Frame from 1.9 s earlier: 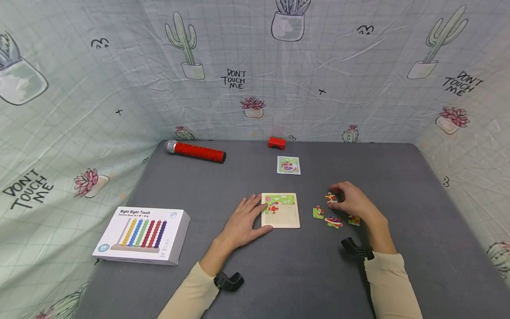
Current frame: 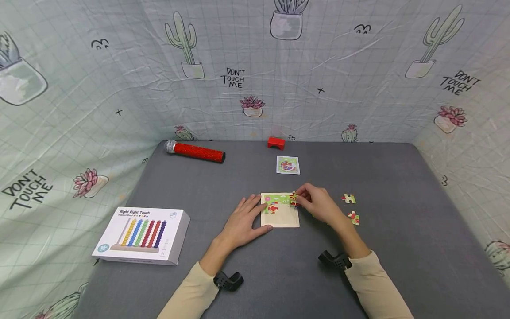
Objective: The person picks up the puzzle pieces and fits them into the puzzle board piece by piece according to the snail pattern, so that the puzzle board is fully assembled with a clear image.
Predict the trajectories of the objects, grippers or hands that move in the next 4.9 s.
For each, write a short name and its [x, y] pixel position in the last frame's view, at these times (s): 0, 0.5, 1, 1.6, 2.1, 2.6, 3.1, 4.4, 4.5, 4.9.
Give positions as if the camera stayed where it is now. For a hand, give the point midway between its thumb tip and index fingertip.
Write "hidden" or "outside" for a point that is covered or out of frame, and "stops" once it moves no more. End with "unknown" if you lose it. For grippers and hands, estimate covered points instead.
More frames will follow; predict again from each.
red and yellow centre puzzle piece: [293, 198] [280, 207] stops
right hand: [295, 198] [281, 203] [279, 205] [277, 209] [275, 209] [275, 211] [276, 210] [310, 192] [316, 191] [339, 192]

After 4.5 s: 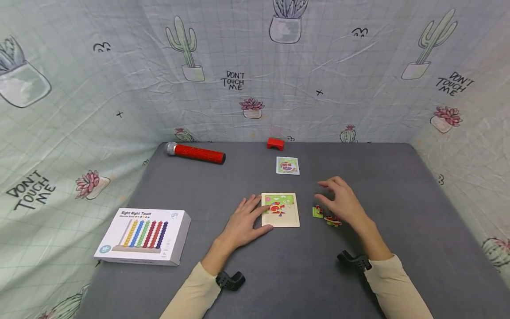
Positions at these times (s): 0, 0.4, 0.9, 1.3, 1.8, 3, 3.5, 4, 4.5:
green notched edge puzzle piece: [348, 198] [348, 198] [348, 198] [348, 199] [349, 198] [329, 194] [313, 198] [302, 205] [296, 208]
right hand: [316, 192] [338, 192] [352, 195] [351, 199] [352, 199] [336, 195] [319, 200] [306, 204] [300, 206]

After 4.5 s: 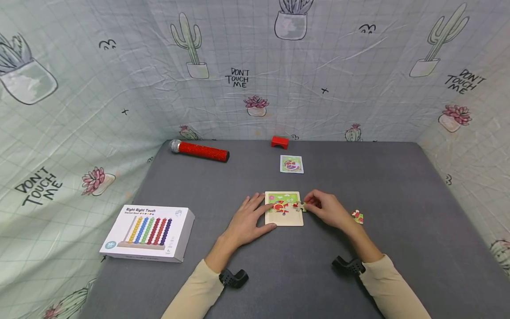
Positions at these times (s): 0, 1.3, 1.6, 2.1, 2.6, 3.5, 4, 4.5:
right hand: [304, 205] [293, 209] [292, 209] [293, 208] [304, 207] [319, 210] stops

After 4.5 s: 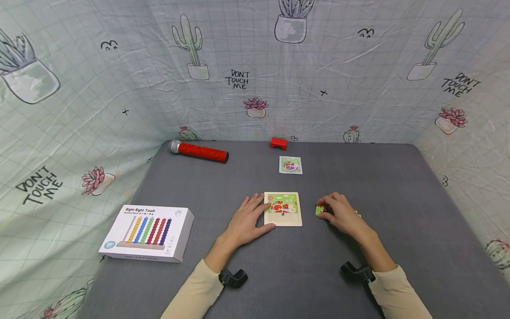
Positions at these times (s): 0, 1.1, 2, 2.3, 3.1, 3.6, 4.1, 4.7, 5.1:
mostly green corner puzzle piece: [320, 210] [309, 206] [284, 209] [276, 212] [272, 217] stops
right hand: [317, 212] [307, 204] [281, 207] [274, 211] [269, 215] [270, 216] [270, 215] [279, 212] [291, 209]

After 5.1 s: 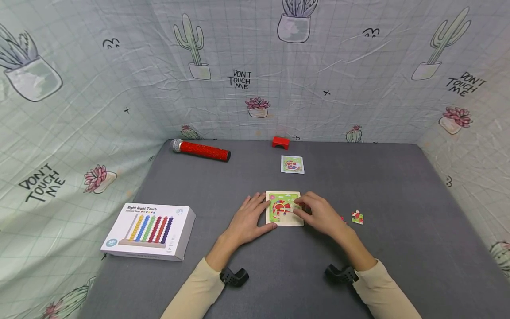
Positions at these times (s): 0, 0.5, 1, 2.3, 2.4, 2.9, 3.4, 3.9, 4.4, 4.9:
red and purple striped puzzle piece: hidden hidden hidden [337, 217] [337, 217] [331, 216] [313, 212] [291, 215] [283, 216] [283, 216]
right hand: [292, 209] [307, 208] [322, 213] [334, 219] [334, 219] [331, 215] [313, 209] [291, 213] [282, 214] [281, 215]

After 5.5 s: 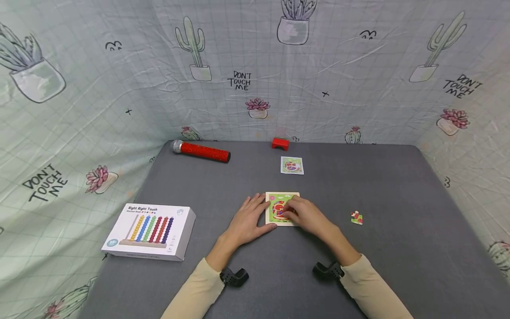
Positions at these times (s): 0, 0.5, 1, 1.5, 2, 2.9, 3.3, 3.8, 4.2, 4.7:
green and red corner puzzle piece: [357, 218] [357, 218] [357, 218] [357, 218] [356, 218] [355, 217] [343, 211] [318, 210] [300, 214] [294, 217]
right hand: [281, 215] [292, 211] [312, 207] [341, 209] [357, 217] [359, 218] [346, 211] [320, 210] [302, 213] [296, 217]

